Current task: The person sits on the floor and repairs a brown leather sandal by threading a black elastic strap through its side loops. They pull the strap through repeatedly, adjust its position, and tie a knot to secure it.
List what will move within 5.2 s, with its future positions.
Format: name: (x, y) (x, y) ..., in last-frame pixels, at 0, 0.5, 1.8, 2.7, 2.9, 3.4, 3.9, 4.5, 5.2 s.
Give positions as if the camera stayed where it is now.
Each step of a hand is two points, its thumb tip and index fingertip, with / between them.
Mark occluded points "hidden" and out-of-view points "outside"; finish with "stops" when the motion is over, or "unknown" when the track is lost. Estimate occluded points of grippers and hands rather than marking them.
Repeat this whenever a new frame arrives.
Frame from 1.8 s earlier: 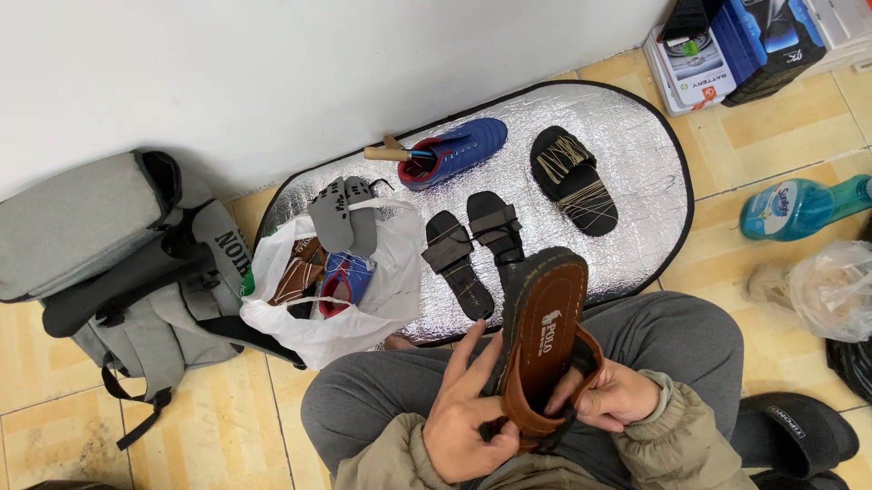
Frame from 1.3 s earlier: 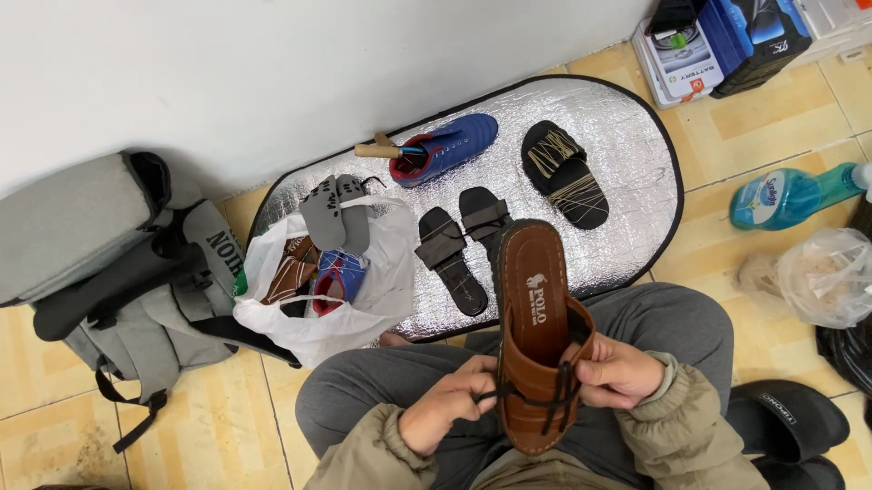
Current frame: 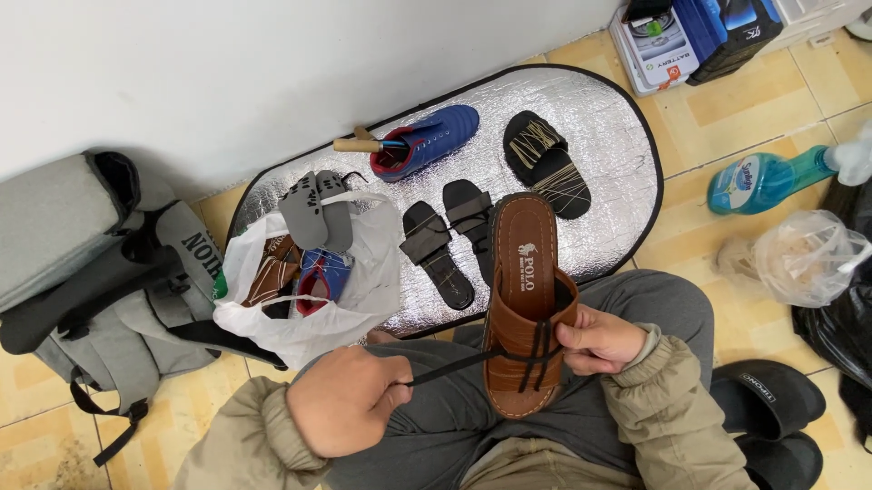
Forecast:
brown leather Polo sandal: (526, 308) (517, 310) (487, 268) (485, 284) (479, 288) (431, 291) (451, 302) (450, 301) (468, 309)
black elastic strap: (493, 354) (483, 347) (500, 298) (466, 318) (455, 330) (443, 332) (443, 335) (440, 339) (469, 358)
left hand: (398, 393)/(397, 395) (374, 372)/(377, 366) (560, 435)/(555, 438) (416, 355)/(426, 328) (427, 357)/(444, 336) (399, 339)/(428, 323) (398, 342)/(419, 331) (398, 346)/(432, 334) (440, 374)/(480, 361)
right hand: (564, 331)/(542, 340) (558, 326)/(535, 333) (498, 309)/(467, 295) (492, 347)/(469, 332) (489, 357)/(462, 337) (501, 361)/(488, 350) (488, 350)/(483, 349) (479, 361)/(489, 334) (504, 367)/(483, 351)

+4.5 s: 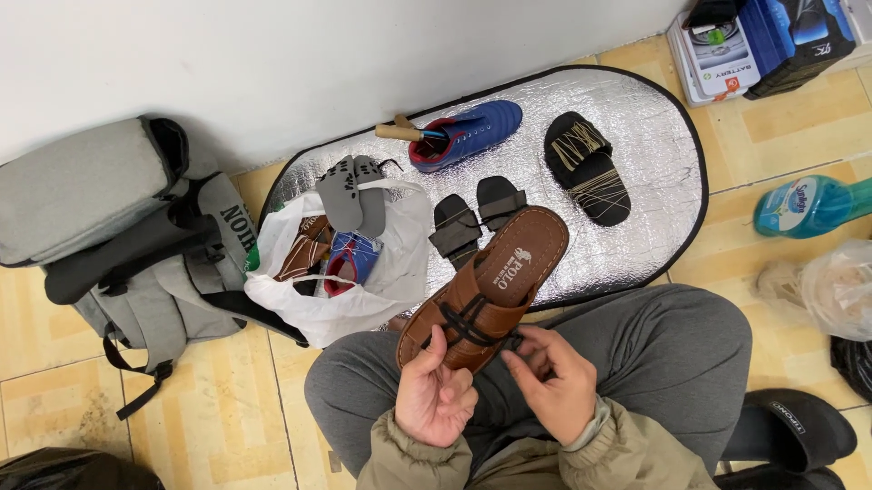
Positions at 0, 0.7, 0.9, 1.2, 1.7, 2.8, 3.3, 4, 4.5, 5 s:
brown leather Polo sandal: (484, 295) (502, 305) (529, 310) (527, 302) (537, 307) (531, 324) (529, 332) (555, 298) (521, 285) (537, 263)
black elastic strap: (471, 332) (499, 354) (521, 373) (511, 367) (536, 362) (526, 389) (530, 390) (532, 341) (487, 320) (526, 283)
left hand: (429, 335)/(464, 326) (470, 366)/(511, 357) (496, 386)/(534, 366) (493, 381)/(534, 361) (481, 428)/(485, 406) (512, 374)/(521, 363) (502, 380)/(501, 378) (449, 347)/(452, 361) (424, 298)/(445, 296) (574, 407)/(570, 407)
right hand: (510, 358)/(522, 332) (532, 367)/(512, 349) (564, 373)/(537, 346) (559, 365)/(533, 346) (580, 350)/(556, 338) (571, 365)/(535, 353) (573, 363)/(539, 345) (587, 325)/(603, 349) (537, 317)/(550, 353) (562, 295)/(514, 302)

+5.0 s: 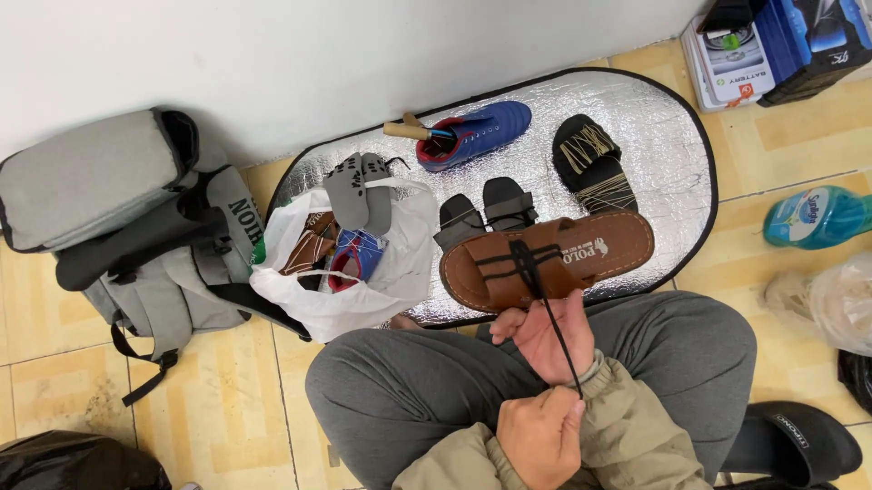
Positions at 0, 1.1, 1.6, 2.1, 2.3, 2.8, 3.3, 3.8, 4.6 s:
brown leather Polo sandal: (545, 263) (537, 283) (540, 285) (549, 295) (539, 321) (539, 328) (501, 306) (483, 315) (468, 319)
black elastic strap: (534, 283) (522, 317) (520, 329) (544, 333) (544, 369) (549, 391) (507, 356) (515, 359) (510, 374)
left hand: (579, 409)/(575, 409) (506, 349)/(504, 335) (531, 344)/(513, 309) (496, 333)/(496, 288) (489, 351)/(495, 277) (485, 412)/(554, 329) (485, 394)/(502, 306) (469, 402)/(491, 317) (493, 421)/(490, 345)
right hand: (569, 296)/(521, 301) (535, 361)/(516, 327) (536, 364)/(519, 351) (568, 376)/(544, 344) (587, 395)/(564, 385) (607, 408)/(559, 371) (527, 453)/(536, 450) (593, 364)/(596, 359) (504, 406)/(514, 392)

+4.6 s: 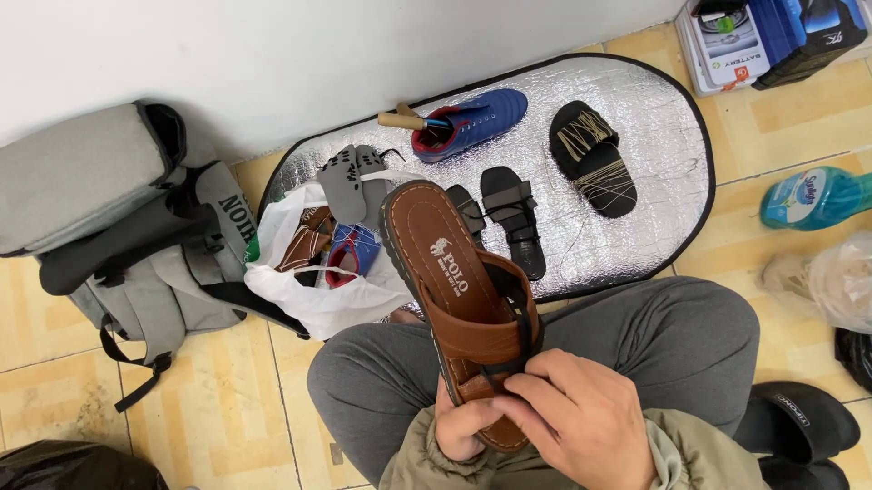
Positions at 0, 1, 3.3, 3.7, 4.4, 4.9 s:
brown leather Polo sandal: (463, 313) (464, 320) hidden (503, 325) (504, 264) (508, 257)
black elastic strap: (507, 367) (528, 343) (504, 407) (521, 395) (516, 313) (516, 300)
right hand: (502, 400)/(511, 385) (500, 380)/(505, 381) (548, 362)/(541, 365) (554, 355)/(545, 345) (548, 279)/(542, 282) (551, 273)/(544, 273)

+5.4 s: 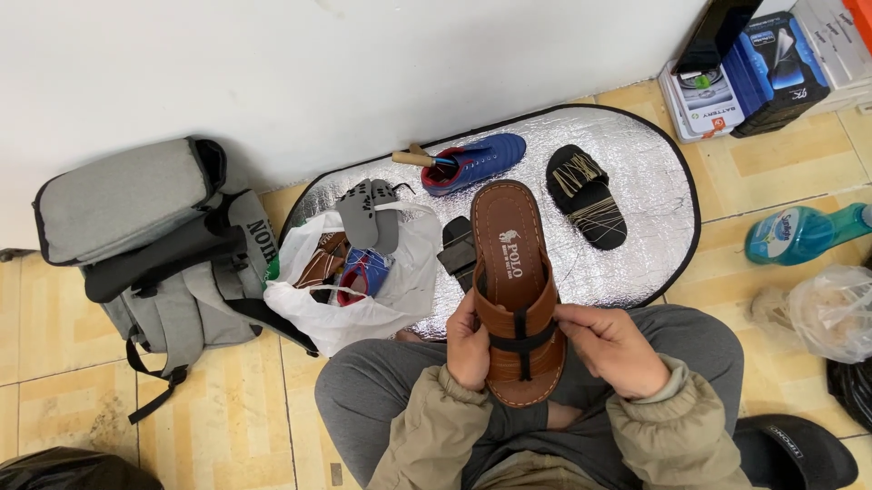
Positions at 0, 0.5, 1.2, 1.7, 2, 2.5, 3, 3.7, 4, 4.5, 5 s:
brown leather Polo sandal: (516, 294) (526, 304) (539, 325) (544, 339) (542, 329) (551, 335) (553, 348) (574, 336) (576, 327) (554, 322) (538, 313)
black elastic strap: (523, 343) (540, 366) (562, 404) (557, 421) (558, 413) (565, 422) (558, 422) (588, 404) (594, 386) (565, 369) (534, 366)
left hand: (499, 306)/(493, 277) (497, 326)/(486, 303) (530, 377)/(555, 345) (543, 399)/(555, 378) (542, 396)/(544, 390) (540, 394)/(552, 389) (525, 394)/(545, 388) (531, 376)/(526, 379) (525, 381)/(520, 384) (535, 383)/(533, 388) (579, 385)/(573, 388)
right hand: (569, 323)/(548, 311) (576, 348)/(542, 334) (591, 383)/(553, 380) (595, 397)/(562, 405) (597, 387)/(567, 398) (600, 386)/(570, 396) (610, 385)/(577, 395) (630, 363)/(621, 389) (631, 352)/(620, 377) (601, 349)/(573, 357) (577, 364)/(547, 347)

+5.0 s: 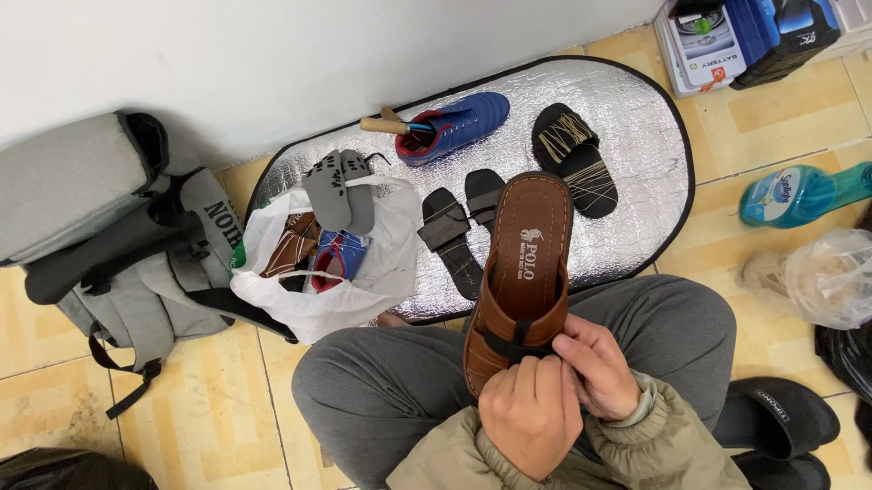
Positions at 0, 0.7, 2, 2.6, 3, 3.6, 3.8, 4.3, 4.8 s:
brown leather Polo sandal: (520, 289) (534, 285) (544, 306) (503, 339) (509, 316) (516, 316) stops
black elastic strap: (515, 348) (531, 346) (554, 367) (515, 381) (519, 365) (535, 383) (535, 383) (535, 377) (552, 381)
left hand: (562, 367)/(556, 370) (541, 392)/(546, 381) (464, 377)/(485, 360) (469, 386)/(488, 374) (497, 397)/(502, 390) (494, 397)/(499, 382) (500, 385)/(503, 376) (504, 377)/(508, 363) (519, 375)/(541, 354)
right hand: (561, 340)/(531, 323) (574, 347)/(545, 330) (602, 358)/(567, 340) (548, 356)/(522, 357) (563, 341)/(535, 341) (578, 352)/(545, 353) stops

